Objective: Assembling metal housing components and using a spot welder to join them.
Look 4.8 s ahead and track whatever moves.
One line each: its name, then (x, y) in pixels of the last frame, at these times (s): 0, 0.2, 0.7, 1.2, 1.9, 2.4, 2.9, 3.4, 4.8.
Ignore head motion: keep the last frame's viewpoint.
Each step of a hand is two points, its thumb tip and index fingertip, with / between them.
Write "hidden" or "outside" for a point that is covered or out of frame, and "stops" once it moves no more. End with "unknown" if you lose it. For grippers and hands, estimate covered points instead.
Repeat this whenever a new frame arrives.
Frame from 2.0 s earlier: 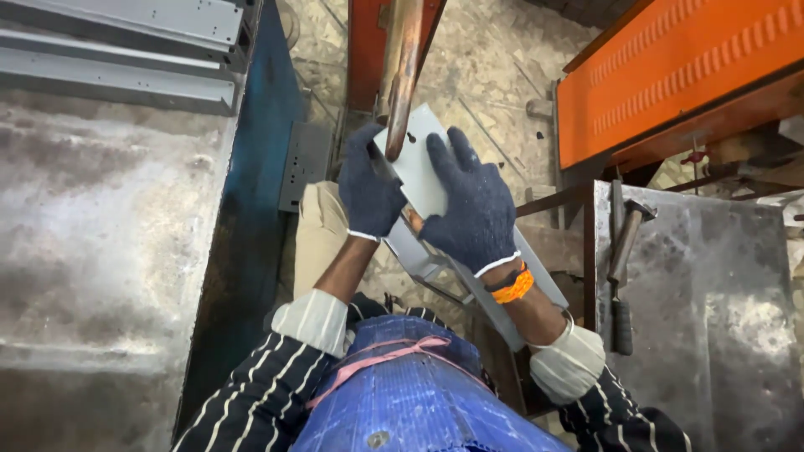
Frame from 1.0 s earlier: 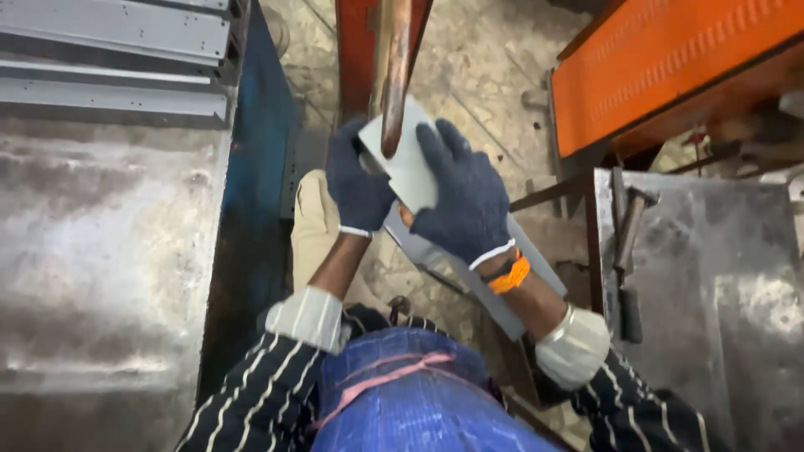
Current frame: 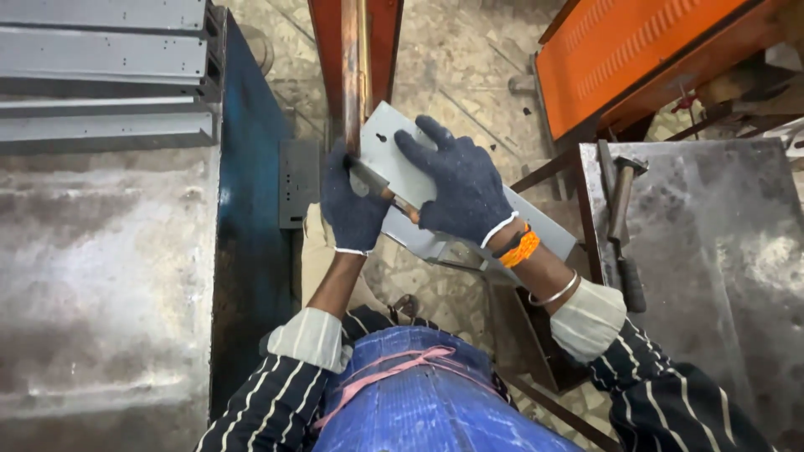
grey metal housing frame: (450, 213) (449, 212) (448, 219) (426, 236) (453, 276) (481, 303) (467, 261) (374, 239) (385, 313)
small flat metal strip: (369, 177) (368, 179) (374, 174) hidden hidden (369, 219) (408, 205) (459, 186) (371, 225)
left hand: (391, 181)/(345, 143) (397, 188)/(344, 149) (401, 187)/(352, 145) (394, 190)/(367, 136) (393, 206)/(399, 181) (358, 220)/(360, 222) (355, 194)/(357, 203) (443, 201)/(436, 189) (349, 229)/(350, 248)
right hand: (414, 211)/(399, 136) (414, 217)/(398, 142) (411, 216)/(406, 141) (398, 222)/(444, 141) (435, 272)/(484, 177) (457, 292)/(511, 194) (600, 298)/(658, 184) (458, 260)/(460, 222) (471, 302)/(470, 272)

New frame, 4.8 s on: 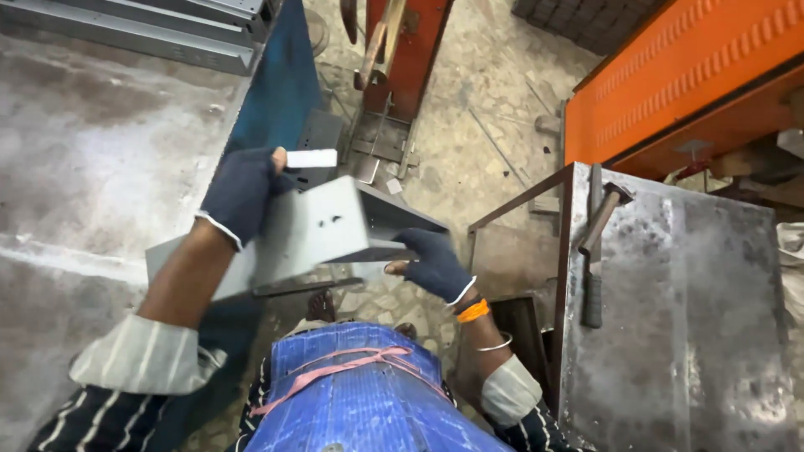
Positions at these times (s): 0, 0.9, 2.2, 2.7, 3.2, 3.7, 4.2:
grey metal housing frame: (301, 245) (289, 202) (305, 151) (302, 135) (302, 146) (307, 147) (310, 151)
small flat metal strip: (309, 158) (311, 131) (315, 80) (369, 114) (389, 81) hidden hidden
left hand: (285, 151)/(286, 174) (284, 109)/(279, 140) (289, 67)/(290, 99) (311, 76)/(308, 60) (325, 89)/(317, 61) (332, 89)/(321, 63) (335, 91)/(320, 67)
right hand: (389, 265)/(399, 241) (376, 158)/(374, 147) (348, 134)/(395, 64) (379, 123)/(383, 116) (399, 103)/(398, 80) (386, 58)/(374, 55) (384, 64)/(374, 57)

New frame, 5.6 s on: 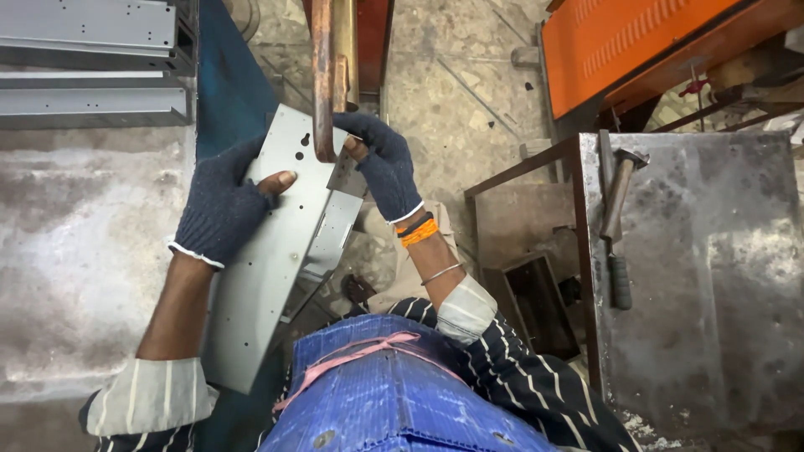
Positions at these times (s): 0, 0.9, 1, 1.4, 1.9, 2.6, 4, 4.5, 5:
grey metal housing frame: (279, 245) (284, 248) (286, 248) (286, 249) (290, 253) (286, 244) (237, 199) (254, 255) (335, 329)
small flat metal strip: (348, 178) hidden hidden hidden hidden hidden hidden hidden (466, 237)
left hand: (294, 174)/(281, 144) (300, 178)/(285, 146) (299, 177)/(287, 144) (300, 178)/(291, 146) (304, 187)/(292, 153) (306, 175)/(295, 145) (287, 121)/(254, 102) (277, 164)/(266, 157) (405, 253)/(401, 214)
right hand: (348, 138)/(337, 120) (316, 180)/(345, 131) (315, 178)/(345, 124) (320, 176)/(347, 125) (322, 186)/(353, 135) (328, 180)/(358, 127) (360, 193)/(357, 128) (370, 204)/(367, 172) (486, 239)/(493, 235)

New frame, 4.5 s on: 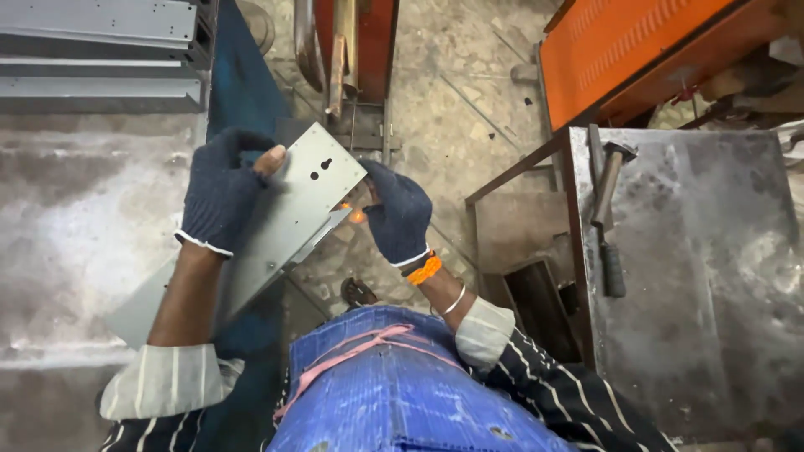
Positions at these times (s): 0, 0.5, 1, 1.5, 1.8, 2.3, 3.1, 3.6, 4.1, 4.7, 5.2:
grey metal housing frame: (258, 239) (313, 288) (398, 312) (485, 320) (544, 347) (739, 353) (737, 289) (775, 268) (782, 292) outside outside
small flat metal strip: hidden (460, 219) (551, 300) (609, 252) (571, 176) (547, 229) (626, 256) hidden hidden hidden hidden
left hand: (280, 151)/(269, 146) (402, 235)/(398, 199) (547, 325)/(524, 323) (602, 278)/(571, 289) (569, 191)/(555, 214) (548, 234)/(547, 232) (632, 261)/(626, 260) (648, 314)/(631, 309) (631, 271)/(622, 286) (623, 252)/(601, 271) (584, 240)/(569, 263)
right hand: (368, 192)/(365, 161) (480, 221)/(487, 217) (568, 362)/(570, 350) (571, 444)/(600, 440) outside outside outside outside outside (738, 199)/(751, 197) (621, 202)/(634, 191)

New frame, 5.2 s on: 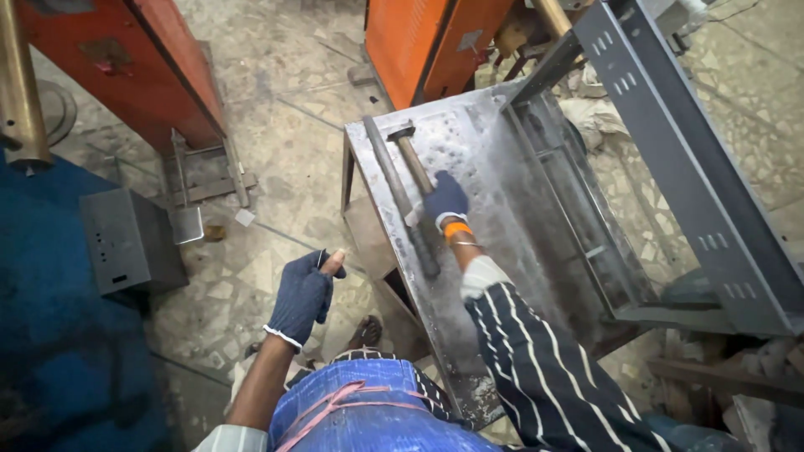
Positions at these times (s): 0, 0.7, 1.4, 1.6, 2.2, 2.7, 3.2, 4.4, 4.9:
flat metal file with dark handle: (401, 197) (280, 190) outside outside outside outside outside (351, 194) (347, 184)
hammer with wooden handle: (413, 161) (388, 172) stops
small flat metal strip: hidden (74, 259) hidden hidden hidden hidden hidden (188, 231) (114, 284)
left hand: (339, 253)/(340, 281) (95, 243)/(115, 254) outside outside outside outside outside (205, 230)/(221, 244) (103, 261)/(137, 258)
right hand: (431, 186)/(439, 172) (304, 230)/(309, 227) outside outside outside outside outside (358, 223)/(373, 223) (360, 211)/(370, 207)

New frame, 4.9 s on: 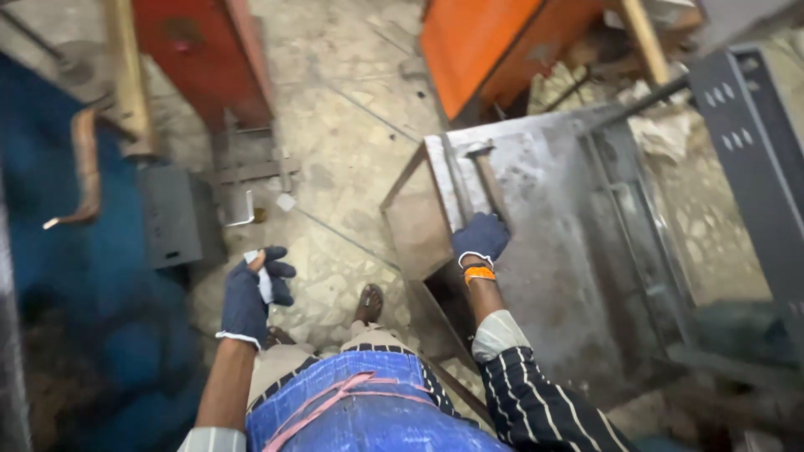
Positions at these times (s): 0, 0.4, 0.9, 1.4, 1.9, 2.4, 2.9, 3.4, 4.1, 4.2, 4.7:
flat metal file with dark handle: (461, 201) (473, 228) stops
small flat metal strip: (261, 276) (144, 312) hidden hidden hidden (238, 362) (212, 368) (166, 321) (105, 259) (97, 261) (97, 258)
left hand: (256, 254)/(280, 253) (127, 291)/(152, 294) (13, 358)/(6, 378) (171, 302)/(167, 311) (273, 323)/(308, 320) (224, 345)/(262, 352) (200, 348)/(236, 361) (84, 298)/(93, 278) (92, 236)/(93, 202) (97, 239)/(79, 202) (88, 232)/(80, 204)
right hand: (467, 228)/(476, 225) (265, 275)/(267, 259) (228, 336)/(228, 317) (257, 308)/(260, 296) (345, 262)/(328, 272) (245, 315)/(221, 296) (181, 267)/(190, 246) (158, 326)/(149, 223) (133, 326)/(122, 229) (135, 321)/(128, 228) (138, 316)/(137, 223)

